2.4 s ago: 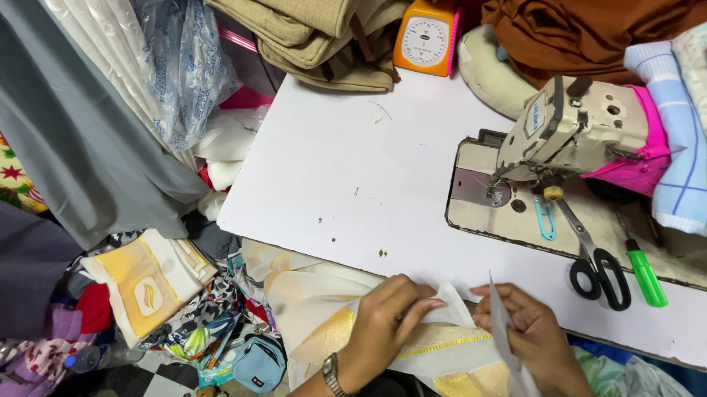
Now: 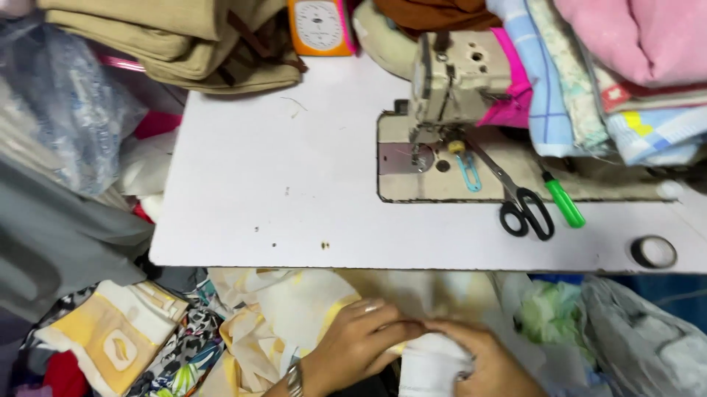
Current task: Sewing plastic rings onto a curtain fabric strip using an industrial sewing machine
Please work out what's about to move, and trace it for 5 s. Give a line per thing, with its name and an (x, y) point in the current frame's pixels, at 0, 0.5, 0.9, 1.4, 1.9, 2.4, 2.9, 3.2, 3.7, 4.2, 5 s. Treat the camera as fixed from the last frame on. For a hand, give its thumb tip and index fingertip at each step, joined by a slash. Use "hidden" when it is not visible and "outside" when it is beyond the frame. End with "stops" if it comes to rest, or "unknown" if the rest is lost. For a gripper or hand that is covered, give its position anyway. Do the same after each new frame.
sheer white curtain with gold leaf pattern: (315, 320) (351, 331) (282, 255) (308, 214) (302, 210) (305, 209) (293, 212) (293, 216) (291, 211) stops
white curtain tape with rings: (436, 366) (487, 304) (515, 270) (461, 245) (430, 257) (415, 276) (401, 275) (400, 276) (398, 274) (398, 279) (399, 280)
left hand: (401, 350)/(420, 327) (244, 354)/(251, 346) (25, 199)/(24, 196) (208, 152)/(176, 137) (404, 179)/(396, 181) (412, 171)/(410, 158) (416, 165)/(406, 143) (424, 177)/(416, 161) (427, 170)/(411, 161) (424, 170)/(416, 171) (417, 189)/(424, 157)

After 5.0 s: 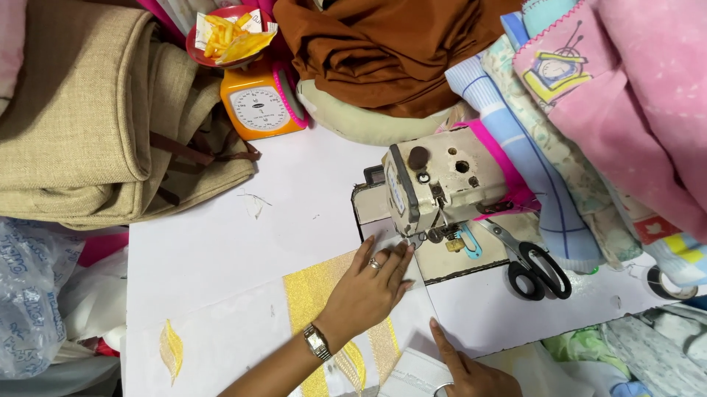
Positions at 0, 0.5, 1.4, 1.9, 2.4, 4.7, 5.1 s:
white curtain tape with rings: (420, 378) (421, 380) (432, 391) (427, 388) (423, 385) (448, 342) (430, 312)
left hand: (416, 284)/(413, 246) (417, 294)/(409, 250) (411, 292)/(408, 248) (414, 298)/(403, 250) (415, 301)/(399, 255) (419, 375)/(416, 334) (418, 387)/(408, 346)
right hand: (465, 380)/(433, 327) (469, 380)/(437, 327) outside/(445, 336) unknown

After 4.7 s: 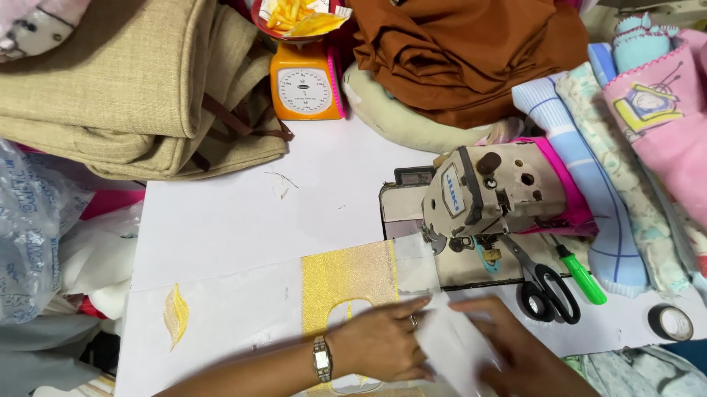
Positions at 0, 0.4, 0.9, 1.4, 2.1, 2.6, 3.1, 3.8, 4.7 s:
white curtain tape with rings: (458, 351) (449, 319) (433, 316) (434, 315) (433, 311) (427, 318) stops
left hand: (437, 378)/(435, 338) (439, 389)/(426, 349) (430, 378)/(419, 357) (431, 376)/(423, 354) (430, 381)/(408, 357) (412, 358)/(389, 353) (415, 279)/(423, 251) (432, 282)/(429, 249) (420, 277)/(432, 250)
right hand: (467, 364)/(456, 313) (441, 275)/(426, 251) (433, 267)/(428, 245) (433, 264)/(427, 241) (432, 261)/(424, 236) (433, 267)/(422, 239) (435, 285)/(436, 257) (440, 289)/(439, 262) (444, 289)/(445, 273)

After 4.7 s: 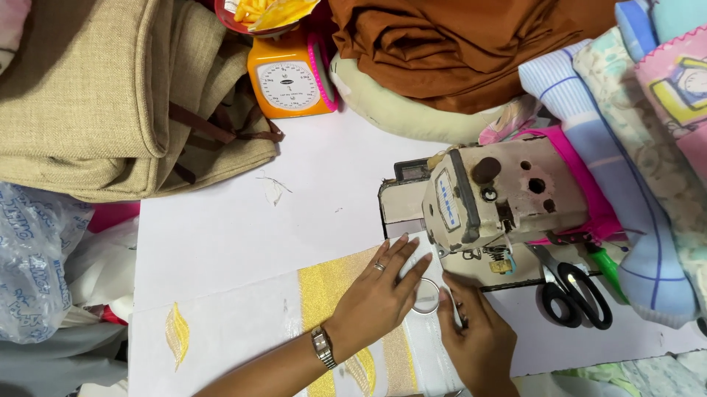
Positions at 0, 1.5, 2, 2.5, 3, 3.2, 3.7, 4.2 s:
left hand: (418, 285)/(429, 255) (420, 287)/(418, 270) (435, 309)/(423, 270) (433, 306)/(428, 265) (434, 300)/(428, 262) (434, 299)/(429, 261) (431, 297)/(429, 263) (431, 295)/(423, 263)
right hand: (446, 295)/(446, 279) (448, 303)/(443, 272) (467, 344)/(463, 321) (465, 332)/(456, 310) (472, 339)/(457, 316) stops

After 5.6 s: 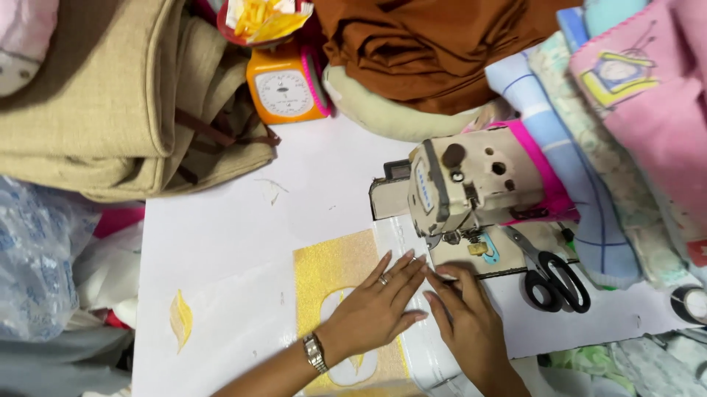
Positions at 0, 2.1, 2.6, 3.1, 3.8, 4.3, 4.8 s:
white curtain tape with rings: (422, 325) (422, 305) (425, 298) (430, 300) (433, 305) (421, 308) (420, 312)
left hand: (428, 315)/(426, 268) (443, 302)/(416, 249) (451, 311)/(418, 252) (429, 279)/(420, 251) (428, 283)/(419, 252) (411, 276)/(410, 251) (414, 269)/(403, 258)

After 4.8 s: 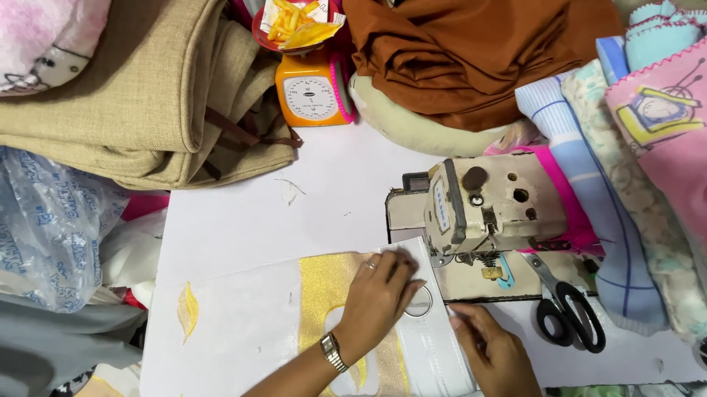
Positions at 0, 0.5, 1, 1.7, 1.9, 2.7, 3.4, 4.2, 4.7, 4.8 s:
sheer white curtain with gold leaf pattern: (294, 325) (302, 337) (301, 332) (300, 340) (299, 342) (288, 342) (300, 336) (287, 328) stops
white curtain tape with rings: (425, 324) (422, 318) (422, 325) (422, 335) (421, 336) (414, 366) (405, 353) (408, 353) (404, 363) (405, 363)
left hand: (423, 280)/(413, 268) (411, 226)/(414, 220) (413, 253)/(419, 238) (425, 264)/(409, 255) (417, 287)/(407, 268) (415, 277)/(402, 272) (403, 231)/(412, 236) (423, 265)/(405, 266) (424, 259)/(394, 242) (423, 256)/(405, 243)
right hand: (456, 323)/(450, 311) (434, 317)/(449, 286) (444, 324)/(448, 307) (439, 331)/(440, 321) (439, 333)/(439, 321) (420, 320)/(415, 317) (436, 321)/(427, 296) (434, 330)/(426, 297) (432, 338)/(425, 301) (431, 338)/(425, 300)

